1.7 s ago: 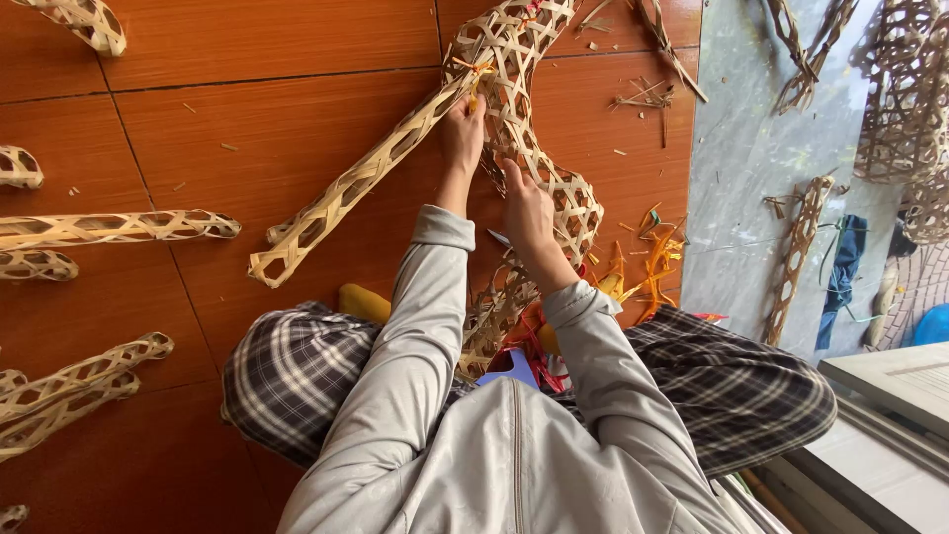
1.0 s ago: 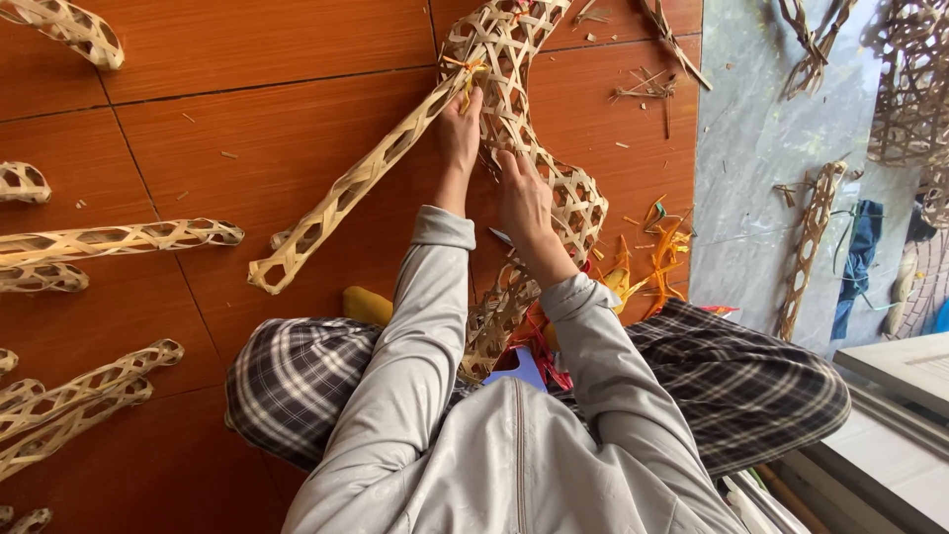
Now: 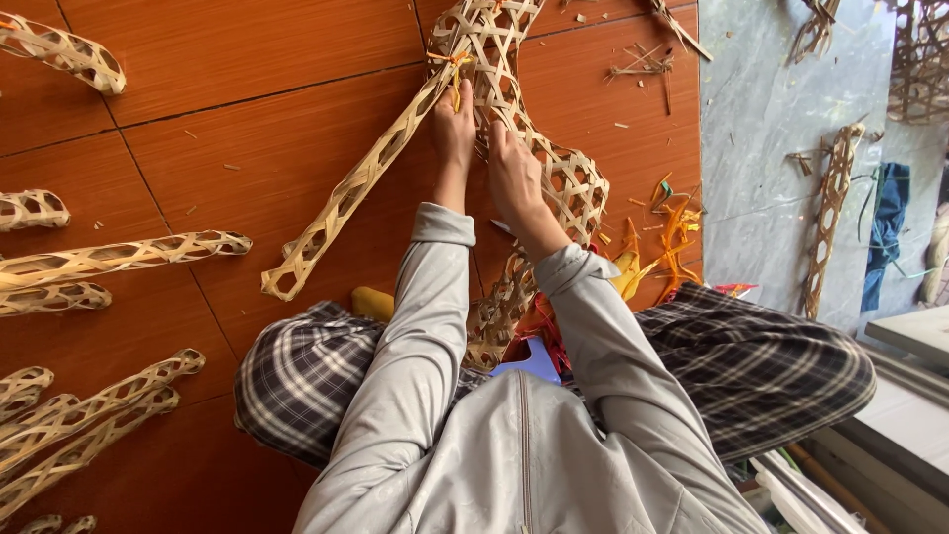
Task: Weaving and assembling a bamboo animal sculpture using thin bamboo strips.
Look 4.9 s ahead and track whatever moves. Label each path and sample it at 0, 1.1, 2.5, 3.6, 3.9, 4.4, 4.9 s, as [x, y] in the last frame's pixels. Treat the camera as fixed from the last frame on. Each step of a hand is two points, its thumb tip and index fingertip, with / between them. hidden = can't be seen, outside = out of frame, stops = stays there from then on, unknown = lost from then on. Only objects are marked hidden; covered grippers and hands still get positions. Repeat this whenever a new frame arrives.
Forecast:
woven bamboo animal sculpture: [507, 113] [555, 114] [460, 117] [489, 145] stops
left hand: [461, 80]/[451, 79] [535, 127]/[506, 118] [489, 177]/[460, 187] [467, 79]/[464, 72] [482, 64]/[477, 87] [472, 73]/[464, 86] [467, 73]/[465, 105]
right hand: [503, 148]/[500, 132] [553, 260]/[550, 254] [676, 184]/[685, 161] [522, 158]/[516, 136] [519, 155]/[512, 129] [520, 154]/[508, 126] [508, 140]/[506, 123]

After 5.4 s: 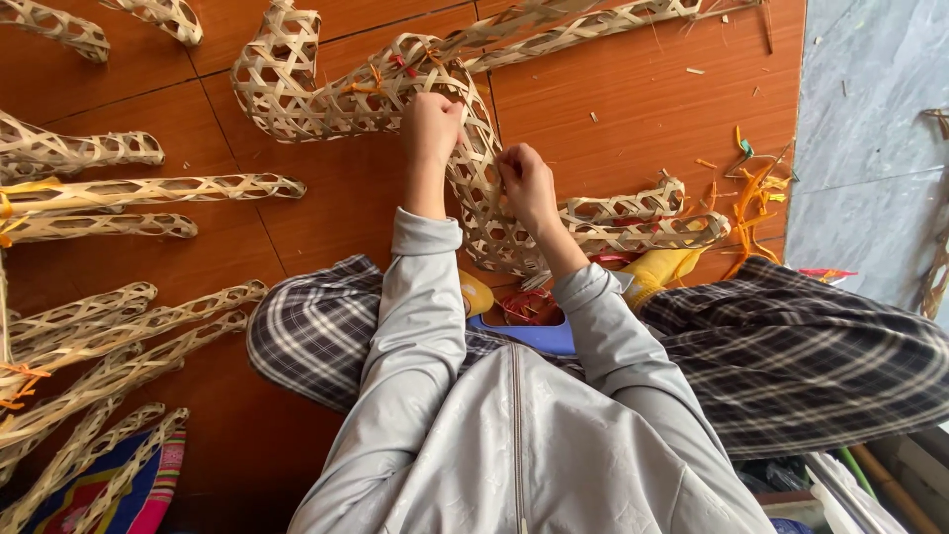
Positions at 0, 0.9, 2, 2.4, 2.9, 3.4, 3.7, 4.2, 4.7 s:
thin bamboo strip: [480, 135] [472, 121] [469, 116] stops
left hand: [457, 101]/[458, 124] [437, 88]/[425, 76] [453, 86]/[414, 71] [454, 80]/[421, 49] [441, 75]/[408, 54] [441, 75]/[403, 55] [447, 76]/[413, 51] [441, 79]/[417, 61] [446, 75]/[421, 56]
right hand: [501, 164]/[502, 158] [503, 177]/[489, 147] [496, 160]/[476, 133] [497, 158]/[477, 133] [495, 153]/[480, 126] [498, 152]/[479, 126] [500, 148]/[479, 124] [500, 146]/[478, 126] [491, 143]/[483, 127]

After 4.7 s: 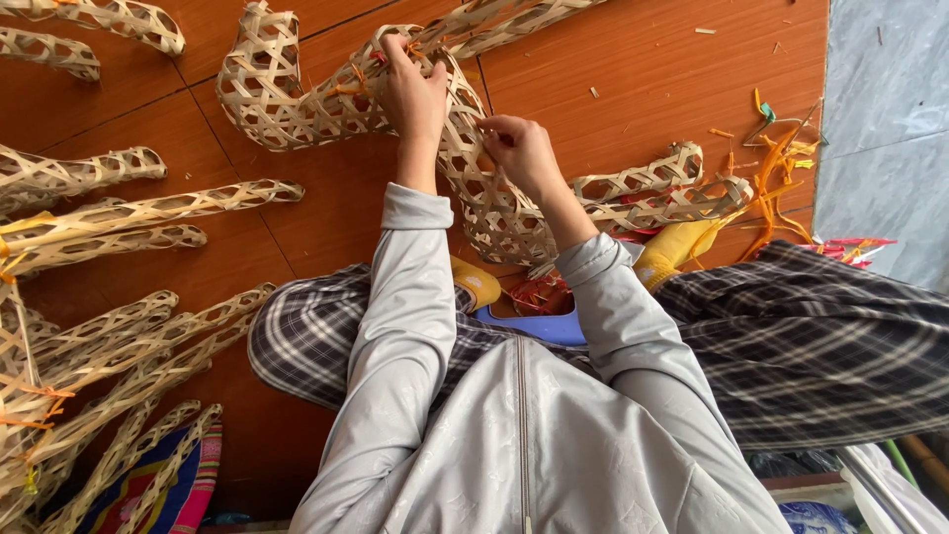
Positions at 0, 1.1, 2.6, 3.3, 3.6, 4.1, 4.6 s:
woven bamboo animal sculpture: [470, 156] [485, 162] [467, 168] [474, 176] [475, 177] [471, 170] [477, 168]
thin bamboo strip: [464, 101] [474, 123] [450, 136] [461, 152] [462, 154] [456, 165] [470, 156]
left hand: [436, 62]/[407, 44] [463, 150]/[454, 144] [436, 144]/[434, 134] [452, 147]/[446, 166] [456, 149]/[456, 160] [452, 145]/[458, 147] [455, 147]/[436, 147]
right hand: [487, 135]/[477, 119] [486, 142]/[489, 137] [463, 146]/[460, 137] [466, 156]/[472, 150] [466, 154]/[471, 147] [464, 192]/[458, 179] [486, 166]/[485, 159]

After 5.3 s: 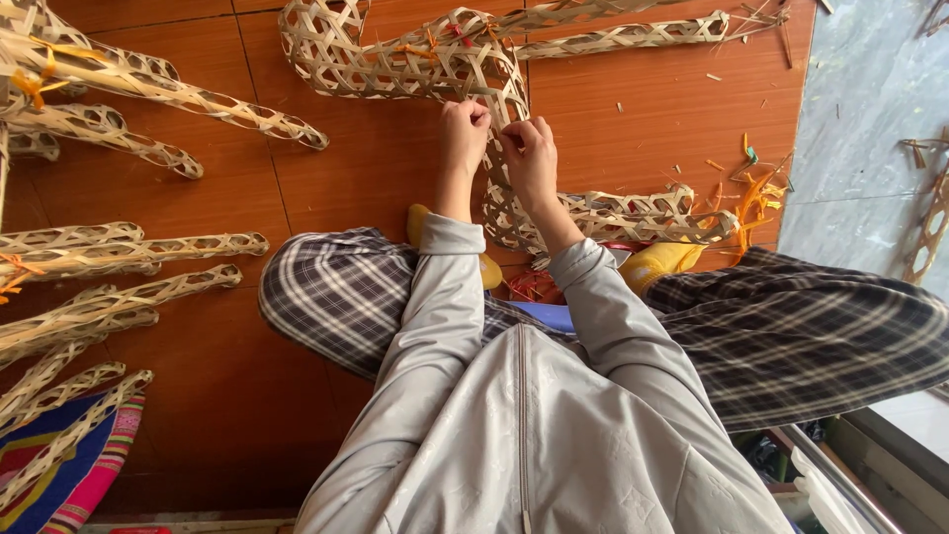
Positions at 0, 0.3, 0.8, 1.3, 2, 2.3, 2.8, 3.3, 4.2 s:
thin bamboo strip: [495, 128] [497, 126] [501, 118] [501, 107] [493, 103] [492, 101] [489, 103] [493, 113] hidden
left hand: [488, 112]/[485, 114] [497, 116]/[486, 113] [497, 117]/[488, 114] [498, 116]/[491, 115] [495, 108]/[488, 102] [493, 110]/[485, 92] [493, 105]/[492, 101] [480, 108]/[488, 99] [495, 105]/[492, 114]
right hand: [503, 135]/[507, 131] [502, 136]/[507, 131] [511, 127]/[510, 116] [507, 103]/[508, 106] [496, 99]/[497, 108] [497, 101]/[498, 109] [494, 105]/[491, 112] [498, 122]/[506, 117] [546, 114]/[544, 93]

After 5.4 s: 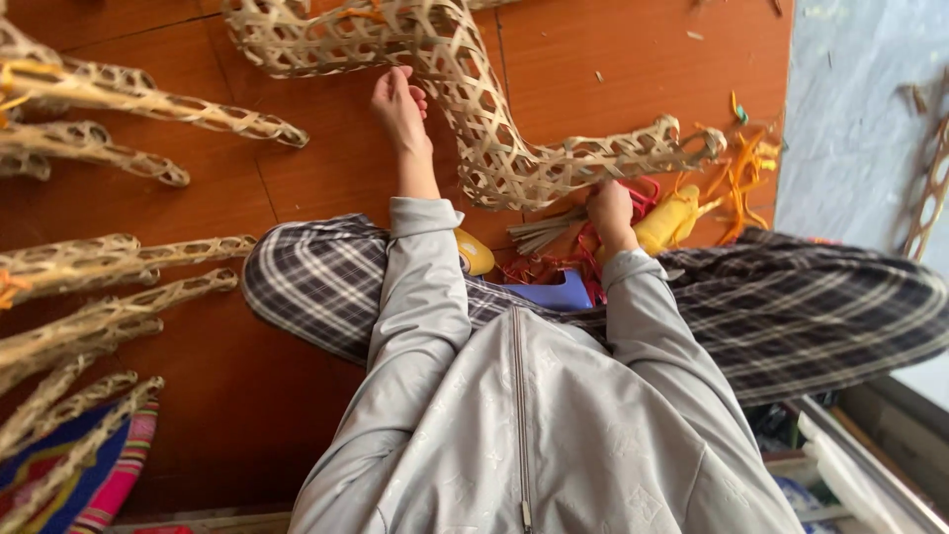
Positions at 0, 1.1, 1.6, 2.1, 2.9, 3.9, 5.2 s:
thin bamboo strip: [564, 220] [627, 160] [503, 156] [501, 137] [495, 128] [489, 119] [487, 113]
left hand: [397, 66]/[412, 67] [606, 174]/[606, 156] [477, 121]/[472, 122] [476, 91]/[472, 100] [467, 86]/[465, 95] [455, 86]/[453, 92] [464, 84]/[461, 93]
right hand: [589, 190]/[590, 184] [649, 166]/[648, 174] [531, 195]/[532, 192] [524, 187]/[521, 176] [513, 178]/[521, 175] [510, 170]/[516, 166] [512, 146]/[515, 145]

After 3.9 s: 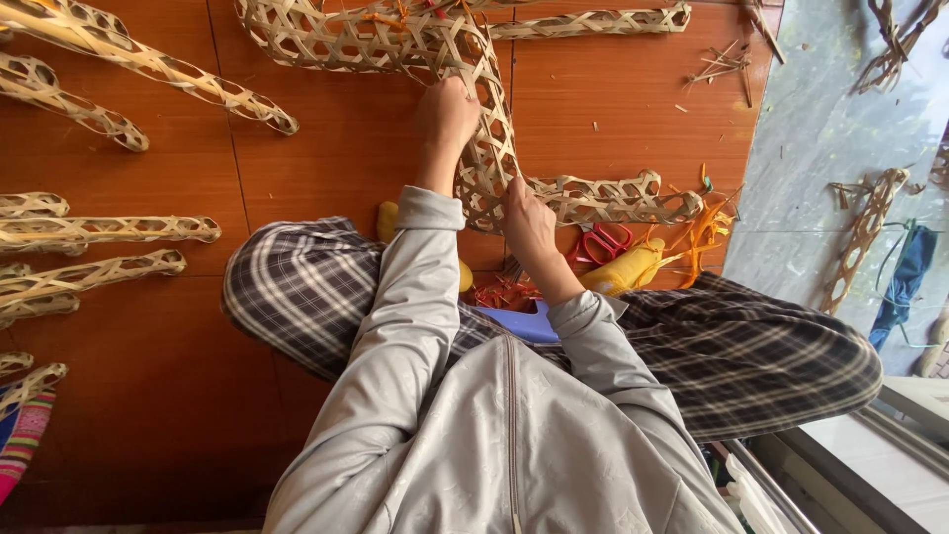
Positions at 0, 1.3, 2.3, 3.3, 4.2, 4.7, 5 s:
thin bamboo strip: [498, 142] [499, 137] [496, 131] [494, 125] [498, 121] stops
left hand: [470, 100]/[467, 106] [483, 102]/[476, 110] [476, 84]/[474, 117] [476, 84]/[468, 88] [480, 78]/[478, 99] [474, 76]/[443, 38] [478, 79]/[455, 56]
right hand: [509, 197]/[516, 195] [517, 175]/[520, 174] [511, 162]/[519, 170] [508, 162]/[517, 168] stops

